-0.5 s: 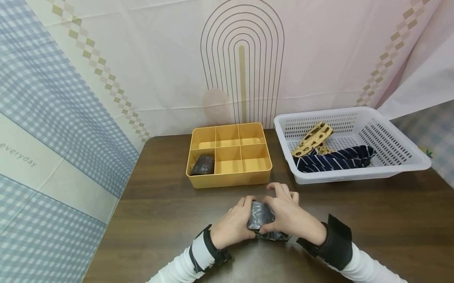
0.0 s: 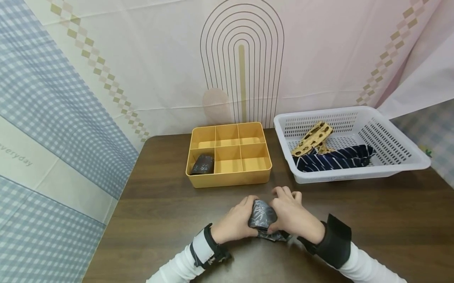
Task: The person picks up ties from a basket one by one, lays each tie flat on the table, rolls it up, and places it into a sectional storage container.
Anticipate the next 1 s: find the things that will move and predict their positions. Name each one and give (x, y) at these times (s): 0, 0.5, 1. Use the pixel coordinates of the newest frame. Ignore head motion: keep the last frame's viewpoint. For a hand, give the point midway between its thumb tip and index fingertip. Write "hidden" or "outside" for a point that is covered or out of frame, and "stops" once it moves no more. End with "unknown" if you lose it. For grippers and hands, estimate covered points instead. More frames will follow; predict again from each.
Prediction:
right hand: (271, 224) (264, 214) (267, 217)

